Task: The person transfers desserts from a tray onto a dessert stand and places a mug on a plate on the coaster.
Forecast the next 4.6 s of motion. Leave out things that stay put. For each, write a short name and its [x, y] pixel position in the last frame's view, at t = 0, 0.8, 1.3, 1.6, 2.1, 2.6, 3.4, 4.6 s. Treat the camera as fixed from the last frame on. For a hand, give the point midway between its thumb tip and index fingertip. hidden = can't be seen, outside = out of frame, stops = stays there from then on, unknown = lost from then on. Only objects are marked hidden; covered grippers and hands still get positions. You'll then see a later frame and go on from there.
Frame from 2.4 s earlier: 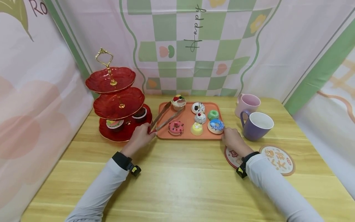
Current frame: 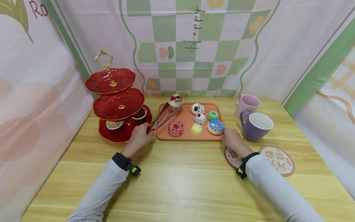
metal tongs with red handle: [161, 120] [151, 127] [146, 131] [143, 134] [133, 141] [121, 145] [109, 151] [103, 157]
fruit-topped cream cupcake: [176, 102] [170, 105] [166, 110] [163, 112] [154, 117] [144, 118] [129, 124] [130, 126]
left hand: [159, 131] [148, 140] [143, 146] [140, 149] [130, 157] [120, 160] [106, 166] [100, 172]

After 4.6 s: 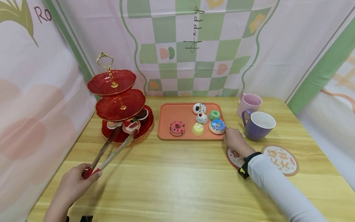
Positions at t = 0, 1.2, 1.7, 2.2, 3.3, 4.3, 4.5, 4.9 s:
metal tongs with red handle: [105, 157] [126, 151] [142, 146] [156, 142] [158, 140] [158, 140] [155, 138] [150, 134]
pink donut: [177, 128] [177, 128] [177, 128] [177, 128] [177, 128] [176, 126] [174, 124] [169, 119]
left hand: [102, 171] [121, 166] [136, 161] [148, 156] [152, 155] [152, 154] [150, 152] [143, 150]

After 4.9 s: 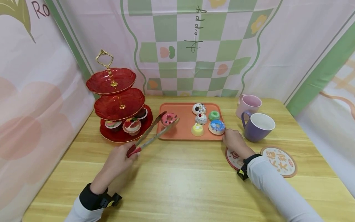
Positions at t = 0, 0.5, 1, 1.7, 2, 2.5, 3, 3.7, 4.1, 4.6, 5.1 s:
metal tongs with red handle: [150, 134] [145, 130] [141, 126] [131, 119] [126, 114] [123, 111] [122, 112] [123, 113] [125, 113] [137, 114] [150, 119]
pink donut: [169, 119] [164, 113] [161, 106] [149, 96] [141, 92] [134, 92] [133, 94] [133, 99] stops
left hand: [143, 150] [139, 147] [136, 143] [127, 134] [122, 131] [118, 131] [118, 129] [119, 130] [121, 131] [132, 132] [144, 134]

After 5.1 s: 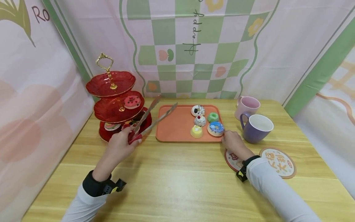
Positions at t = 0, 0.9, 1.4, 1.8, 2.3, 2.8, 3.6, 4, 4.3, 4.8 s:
metal tongs with red handle: [149, 121] [174, 129] [183, 132] [190, 133] [196, 131] [199, 132] [200, 132] [200, 132] [199, 132] [196, 130]
left hand: [143, 136] [165, 145] [174, 147] [180, 147] [187, 145] [191, 146] [191, 147] [190, 147] [190, 146] [187, 145]

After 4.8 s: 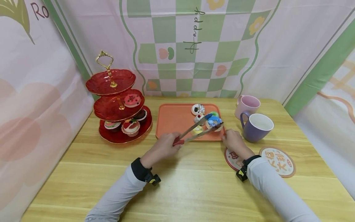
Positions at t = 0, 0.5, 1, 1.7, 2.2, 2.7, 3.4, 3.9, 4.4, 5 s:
metal tongs with red handle: [196, 129] [178, 127] [162, 125] [136, 123] [126, 124] [119, 126] [90, 130] [85, 131] [80, 126] [84, 124]
blue frosted donut: [214, 123] [198, 116] [182, 114] [160, 107] [151, 106] [148, 105] [118, 107] [113, 108] [103, 104] [109, 105]
left hand: [187, 144] [172, 141] [155, 140] [130, 138] [119, 140] [113, 142] [83, 148] [77, 150] [76, 145] [80, 143]

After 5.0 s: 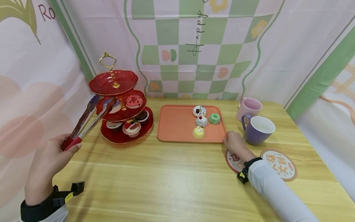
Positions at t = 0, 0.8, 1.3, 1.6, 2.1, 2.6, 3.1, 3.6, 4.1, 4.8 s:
metal tongs with red handle: [87, 123] [89, 130] [104, 131] [112, 129] [130, 124] [149, 122] [165, 118] [173, 120] [179, 120] [184, 119]
left hand: [82, 142] [80, 149] [95, 149] [104, 145] [122, 139] [142, 135] [159, 131] [168, 132] [173, 130] [178, 129]

